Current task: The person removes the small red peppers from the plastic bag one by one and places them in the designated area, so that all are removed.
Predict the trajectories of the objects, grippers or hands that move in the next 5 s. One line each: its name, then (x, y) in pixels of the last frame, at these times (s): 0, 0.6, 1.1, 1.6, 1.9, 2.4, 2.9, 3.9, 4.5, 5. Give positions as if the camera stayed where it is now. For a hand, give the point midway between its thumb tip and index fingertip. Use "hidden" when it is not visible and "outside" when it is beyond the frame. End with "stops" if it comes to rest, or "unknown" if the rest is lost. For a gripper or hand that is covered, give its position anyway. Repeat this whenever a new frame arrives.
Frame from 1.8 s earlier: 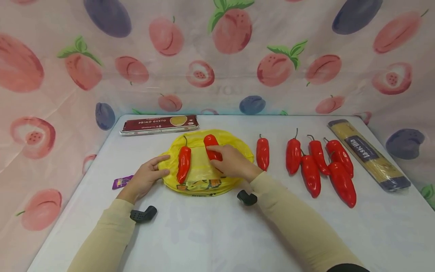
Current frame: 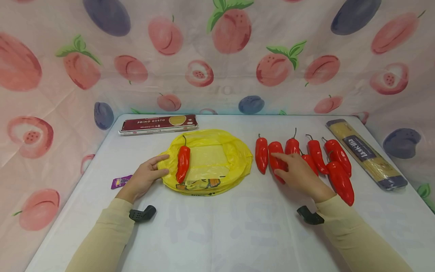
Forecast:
stemless red pepper: (277, 161) (280, 168) (282, 171) stops
right hand: (274, 164) (275, 169) (278, 171) (280, 171) (281, 172) (282, 169) (279, 162) (205, 163) (181, 168) (178, 168)

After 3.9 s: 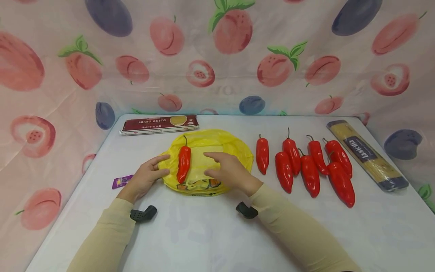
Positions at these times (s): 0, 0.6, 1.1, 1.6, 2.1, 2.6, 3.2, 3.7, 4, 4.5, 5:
slim red pepper with stem: (184, 164) (184, 164) (184, 164) (186, 163) (196, 162) (205, 160) (209, 157) (233, 153) (249, 155) (255, 164) (257, 170)
right hand: (206, 163) (182, 168) (179, 168) (181, 168) (191, 166) (200, 163) (205, 161) (229, 156) (245, 158) (252, 166) (252, 171)

